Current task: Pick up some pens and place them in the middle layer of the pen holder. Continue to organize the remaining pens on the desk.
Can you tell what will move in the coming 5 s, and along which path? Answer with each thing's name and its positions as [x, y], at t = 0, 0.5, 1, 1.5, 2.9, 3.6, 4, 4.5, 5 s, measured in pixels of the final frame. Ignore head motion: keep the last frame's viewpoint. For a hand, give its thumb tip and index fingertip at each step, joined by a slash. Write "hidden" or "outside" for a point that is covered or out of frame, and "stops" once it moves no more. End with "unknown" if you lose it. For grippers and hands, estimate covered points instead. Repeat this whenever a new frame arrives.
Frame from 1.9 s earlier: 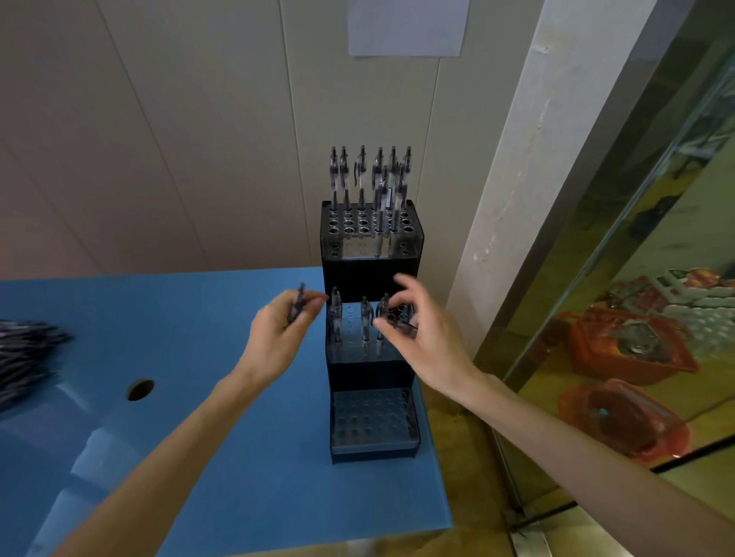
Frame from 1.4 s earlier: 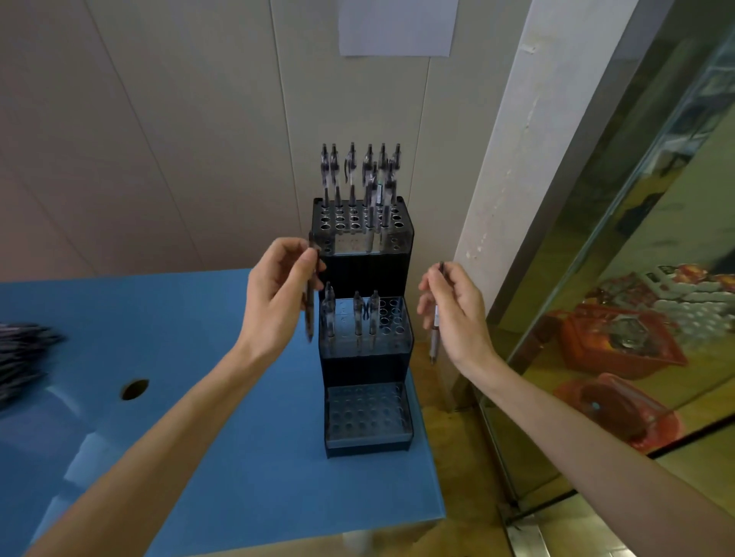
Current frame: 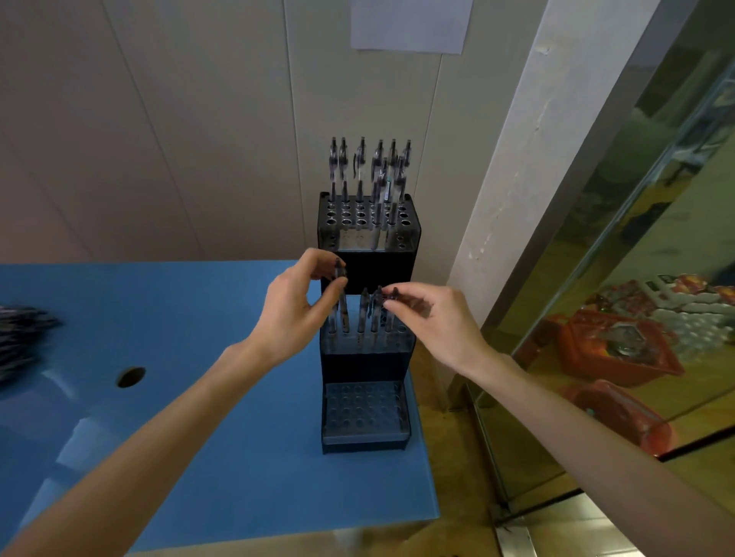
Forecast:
black and clear pen: [342, 300] [344, 307] [344, 316] hidden hidden hidden hidden hidden hidden
left hand: [341, 280]/[340, 267] [348, 286]/[343, 275] [348, 304]/[346, 292] [364, 331]/[351, 261] outside outside outside outside outside
right hand: [390, 305]/[384, 286] [390, 304]/[386, 285] [390, 305]/[385, 286] [394, 329]/[403, 292] outside outside outside outside outside

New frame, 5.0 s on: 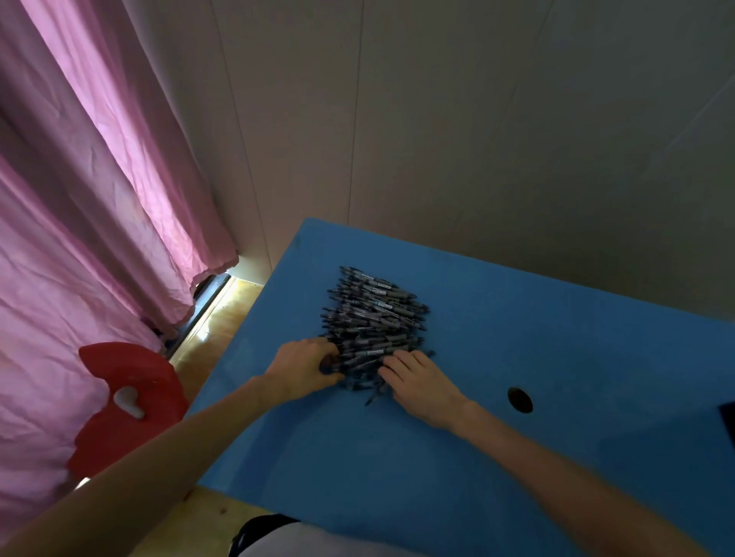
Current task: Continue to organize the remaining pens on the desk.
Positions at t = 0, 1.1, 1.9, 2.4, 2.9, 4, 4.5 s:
small bunch of black pens: hidden hidden [360, 393] [364, 394] [375, 398] [365, 432] [364, 432]
small bunch of black pens: hidden hidden [390, 385] [398, 388] [423, 393] [463, 416] [441, 402]
left hand: [341, 372]/[333, 362] [339, 388]/[334, 370] [350, 409]/[331, 404] [369, 413]/[354, 384] [383, 415]/[372, 383] [337, 412]/[347, 404] [343, 412]/[357, 387]
right hand: [395, 390]/[385, 370] [396, 373]/[393, 357] [388, 389]/[384, 372] [404, 390]/[400, 378] [445, 399]/[434, 382] [481, 431]/[485, 418] [440, 410]/[448, 383]

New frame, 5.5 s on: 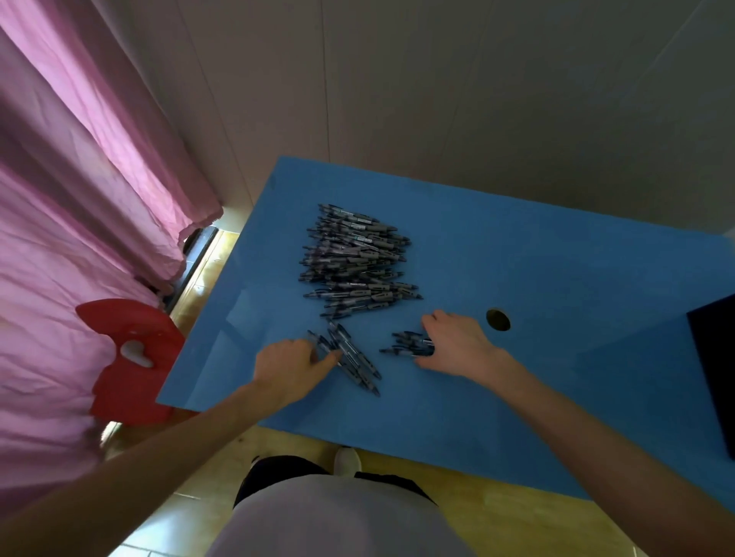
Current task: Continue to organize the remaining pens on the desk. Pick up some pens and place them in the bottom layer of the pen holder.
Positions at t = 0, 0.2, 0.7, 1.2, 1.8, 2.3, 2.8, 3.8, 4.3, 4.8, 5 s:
small bunch of black pens: [348, 358] [354, 358] [360, 358] [367, 349] [451, 397] [709, 481] outside outside outside outside outside
small bunch of black pens: [415, 345] [414, 344] [412, 342] [438, 343] [579, 415] outside outside outside outside outside outside
left hand: [338, 350]/[303, 368] [367, 349]/[318, 356] [372, 349]/[343, 349] [361, 359]/[353, 353] [471, 385]/[465, 404] [731, 469]/[730, 491] outside outside outside outside outside
right hand: [415, 357]/[428, 336] [414, 352]/[430, 342] [423, 350]/[431, 344] [439, 348]/[446, 356] [575, 390]/[557, 400] outside outside outside outside outside outside

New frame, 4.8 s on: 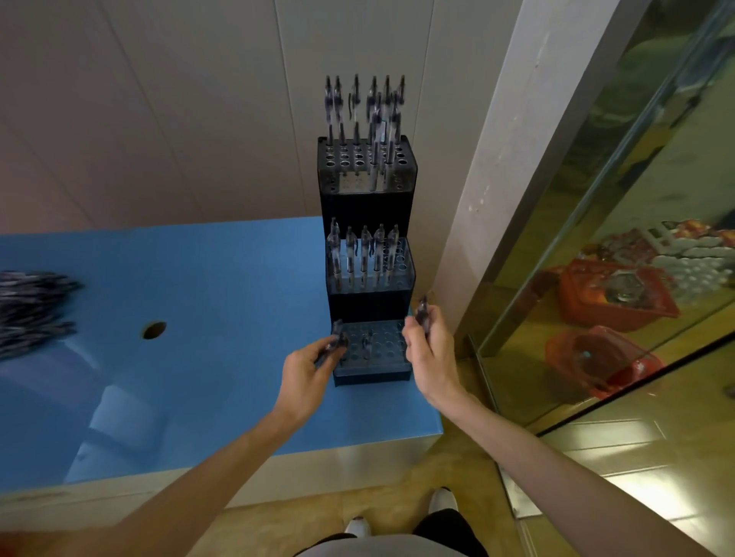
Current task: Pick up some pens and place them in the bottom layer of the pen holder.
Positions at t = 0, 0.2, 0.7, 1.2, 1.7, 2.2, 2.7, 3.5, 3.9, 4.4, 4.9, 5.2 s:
small bunch of black pens: [332, 345] [313, 342] [315, 319] [334, 332] [342, 339] [340, 335] [343, 341] [344, 346] [346, 345] [349, 344] [344, 348] [314, 342]
small bunch of black pens: [420, 322] [413, 327] [407, 326] [397, 321] [390, 340] [386, 345] [425, 333] [397, 329] [396, 340] [396, 338] [376, 339] [373, 341]
left hand: [338, 350]/[345, 351] [326, 342]/[331, 335] [339, 328]/[339, 329] [359, 335]/[354, 331] [362, 352]/[355, 346] [363, 343]/[354, 341] [360, 348]/[352, 346] [361, 353]/[342, 349] [360, 354]/[341, 345] [366, 356]/[349, 344] [364, 361]/[348, 352] [315, 326]/[316, 333]
right hand: [406, 317]/[406, 324] [398, 317]/[396, 330] [393, 308]/[403, 335] [378, 317]/[401, 335] [376, 345]/[390, 347] [375, 356]/[383, 345] [420, 311]/[408, 318] [392, 329]/[387, 317] [388, 347]/[388, 349] [389, 347]/[379, 318] [359, 334]/[353, 327] [356, 336]/[353, 328]

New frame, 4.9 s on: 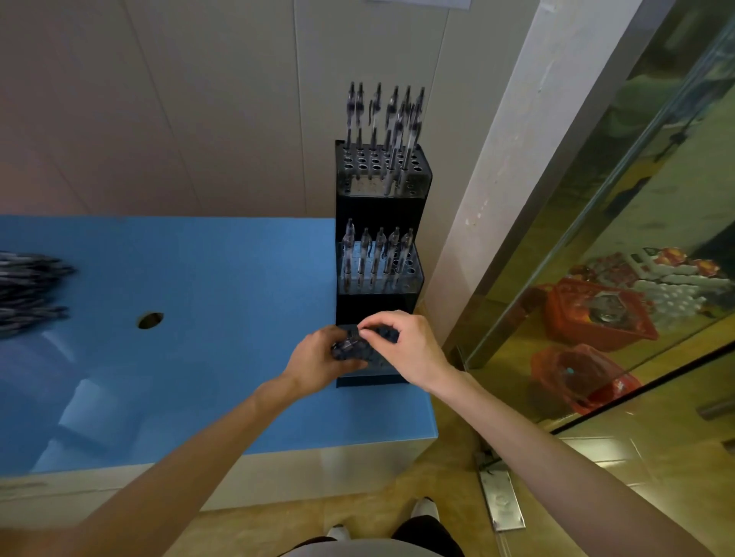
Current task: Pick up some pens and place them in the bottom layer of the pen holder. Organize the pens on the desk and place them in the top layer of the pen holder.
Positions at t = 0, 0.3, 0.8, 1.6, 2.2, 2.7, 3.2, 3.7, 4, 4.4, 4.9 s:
small bunch of black pens: [347, 347] [319, 339] [344, 320] [347, 338] [356, 350] [356, 350] [356, 350] [356, 350] [356, 350] hidden hidden
left hand: [366, 361]/[350, 351] [320, 323]/[321, 331] [342, 308]/[342, 301] [346, 328]/[346, 322] [334, 336]/[338, 336] [355, 314]/[335, 322] [310, 350]/[279, 344] [59, 479]/[8, 448] outside outside outside
right hand: [365, 333]/[359, 327] [361, 335]/[358, 327] [365, 337]/[362, 330] [365, 336]/[363, 330] [365, 338]/[361, 317] [364, 363]/[361, 306] [361, 385]/[368, 327] [227, 432]/[224, 371] [131, 439]/[125, 380] [6, 440]/[5, 381] outside

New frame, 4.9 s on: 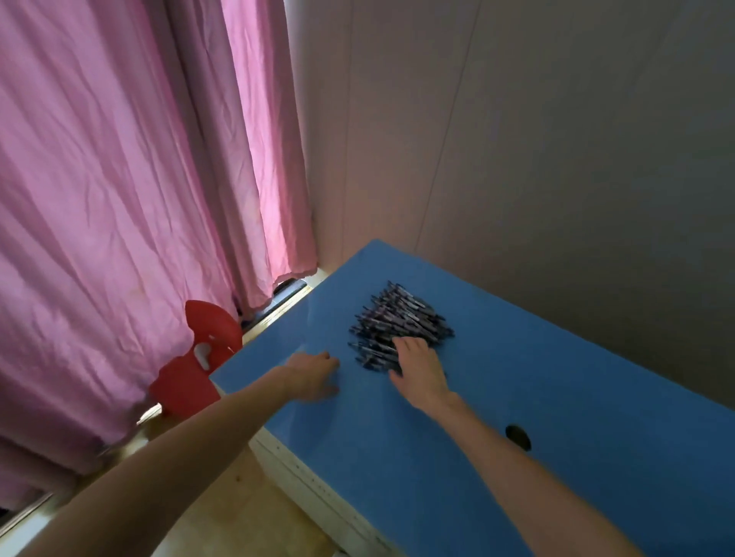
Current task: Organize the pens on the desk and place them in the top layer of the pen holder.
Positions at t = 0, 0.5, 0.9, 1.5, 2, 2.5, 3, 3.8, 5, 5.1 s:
small bunch of black pens: hidden hidden hidden [388, 376] [391, 383] [398, 382] [375, 409] [370, 391] [362, 403] [359, 405]
small bunch of black pens: hidden hidden hidden [418, 365] [427, 361] [435, 364] [411, 394] [420, 389] [390, 395] [390, 396]
left hand: [336, 387]/[333, 365] [348, 357]/[349, 347] [345, 352]/[348, 346] [377, 384]/[375, 362] [379, 385]/[385, 359] [389, 390]/[390, 369] [358, 394]/[367, 389] [353, 387]/[328, 408] [379, 382]/[356, 383] [381, 385]/[358, 385]
right hand: [390, 365]/[396, 336] [384, 366]/[385, 351] [388, 374]/[394, 370] [424, 373]/[425, 378] [425, 368]/[428, 374] [433, 369]/[436, 376] [410, 402]/[418, 408] [410, 392]/[437, 390] [387, 406]/[401, 398] [387, 406]/[401, 400]

